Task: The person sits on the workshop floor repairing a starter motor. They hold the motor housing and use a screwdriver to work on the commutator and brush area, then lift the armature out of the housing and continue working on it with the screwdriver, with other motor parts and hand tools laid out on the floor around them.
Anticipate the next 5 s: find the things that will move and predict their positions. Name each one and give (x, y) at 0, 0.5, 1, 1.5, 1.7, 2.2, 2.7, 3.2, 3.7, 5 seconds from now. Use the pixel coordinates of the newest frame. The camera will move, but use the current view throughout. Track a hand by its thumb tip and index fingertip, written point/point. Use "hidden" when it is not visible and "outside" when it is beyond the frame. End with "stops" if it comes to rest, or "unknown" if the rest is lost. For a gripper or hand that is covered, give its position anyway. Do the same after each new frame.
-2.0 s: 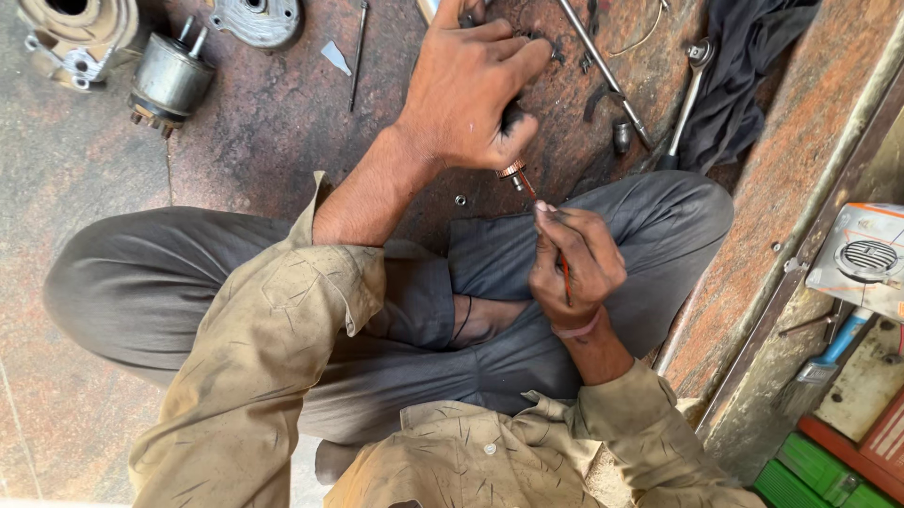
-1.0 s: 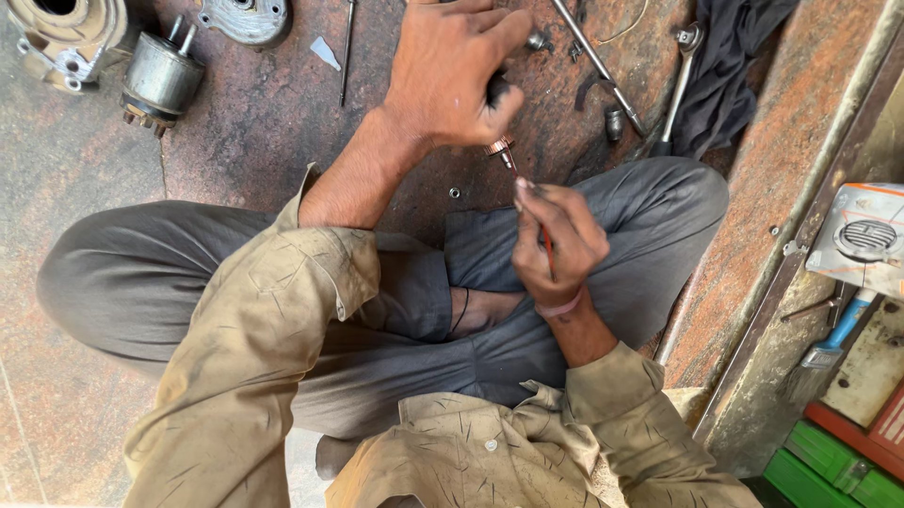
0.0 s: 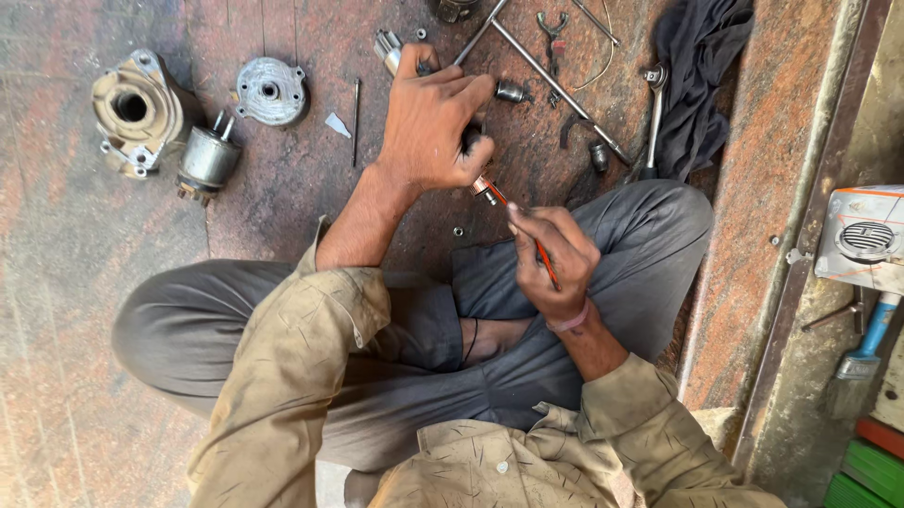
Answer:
left hand: (488, 140)/(482, 90) (478, 146)/(470, 105) (474, 147)/(465, 113) (476, 149)/(466, 113) (475, 150)/(466, 112) (475, 148)/(463, 116) (475, 147)/(463, 113) (472, 145)/(461, 115) (473, 148)/(465, 108) (477, 150)/(473, 109)
right hand: (521, 225)/(517, 209) (511, 224)/(508, 211) (511, 224)/(508, 208) (511, 223)/(507, 209) (508, 223)/(506, 210) (511, 226)/(507, 211) (509, 244)/(494, 221) (501, 225)/(508, 208) (508, 224)/(506, 213) (509, 216)/(513, 211)

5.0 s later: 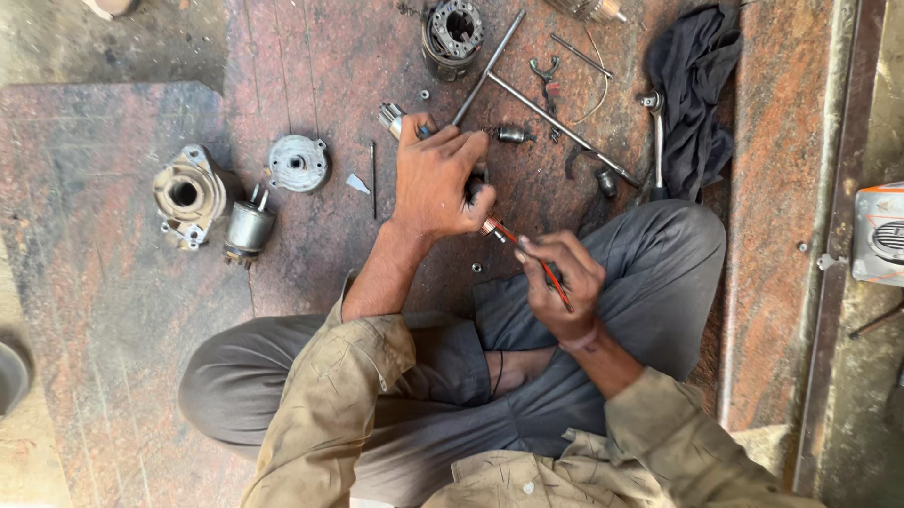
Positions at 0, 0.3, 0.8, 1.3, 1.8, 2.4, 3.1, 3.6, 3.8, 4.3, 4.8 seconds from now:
thin orange blade tool: (541, 261) (543, 273) (554, 276) (563, 277) (568, 289) (557, 283) (555, 282) (555, 282) (552, 286) (556, 288) (541, 285)
left hand: (486, 191)/(479, 155) (487, 195)/(479, 157) (496, 199)/(484, 154) (493, 219)/(481, 176) (495, 221)/(487, 179) (491, 216)/(480, 177) (487, 210)/(475, 177) (485, 208)/(473, 172) (487, 211)/(475, 178) (483, 208)/(473, 177) (482, 203)/(466, 182)
right hand: (524, 249)/(527, 244) (528, 261)/(529, 255) (538, 267)/(543, 261) (553, 272)/(555, 265) (547, 276)/(557, 272) (543, 272)/(548, 269) (537, 272)/(544, 266) (537, 271)/(544, 265) (535, 270)/(539, 265) (538, 273)/(540, 271) (533, 266)/(536, 260)

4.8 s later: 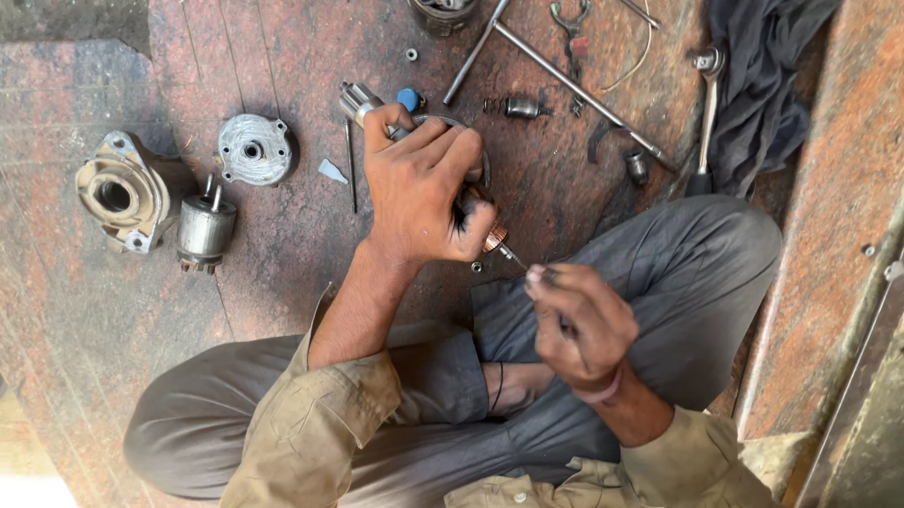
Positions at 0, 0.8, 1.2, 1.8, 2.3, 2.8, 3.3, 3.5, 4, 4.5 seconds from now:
thin orange blade tool: (551, 299) (574, 291) (576, 295) (567, 282) (565, 296) (561, 295) (554, 286) (557, 295) (559, 294) (579, 260)
right hand: (543, 274)/(546, 270) (550, 277)/(560, 271) (549, 281)/(559, 273) (525, 259)/(544, 253) (525, 266)/(548, 274) (521, 263)/(544, 270) (518, 253)/(543, 266) (521, 262)/(543, 274) (524, 264)/(547, 276) (544, 249)/(561, 250)

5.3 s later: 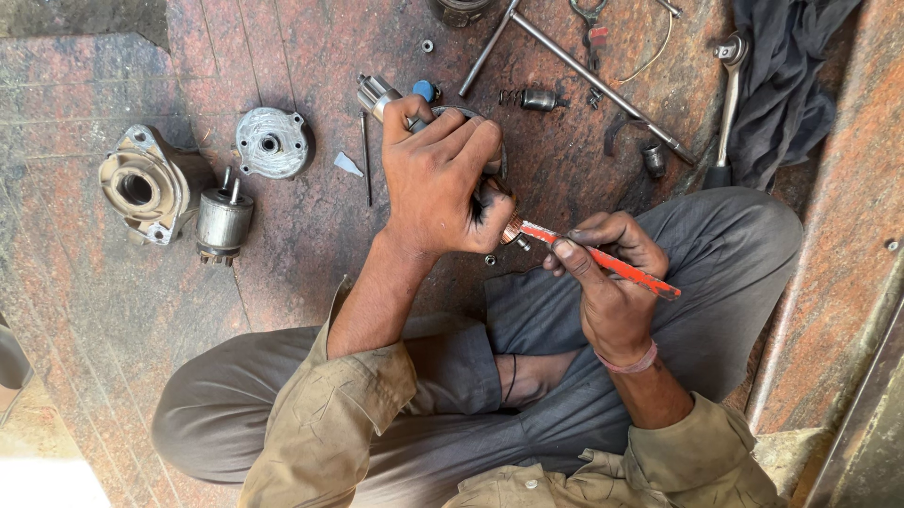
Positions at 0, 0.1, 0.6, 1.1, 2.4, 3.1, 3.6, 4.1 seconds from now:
thin orange blade tool: (600, 257) (600, 257) (595, 268) (581, 267) (583, 266) (598, 275) (584, 266) (579, 280)
left hand: (495, 193)/(486, 160) (495, 194)/(486, 162) (498, 193)/(484, 163) (500, 191)/(486, 163) (504, 187)/(481, 154) (513, 181)/(496, 156) (510, 184)/(488, 160) (505, 179)/(486, 158)
right hand: (563, 244)/(580, 244) (564, 245)/(581, 245) (560, 247)/(576, 251) (547, 244)/(566, 254) (552, 244)/(574, 251) (552, 250)/(575, 255) (544, 238)/(567, 251) (547, 249)/(570, 262)

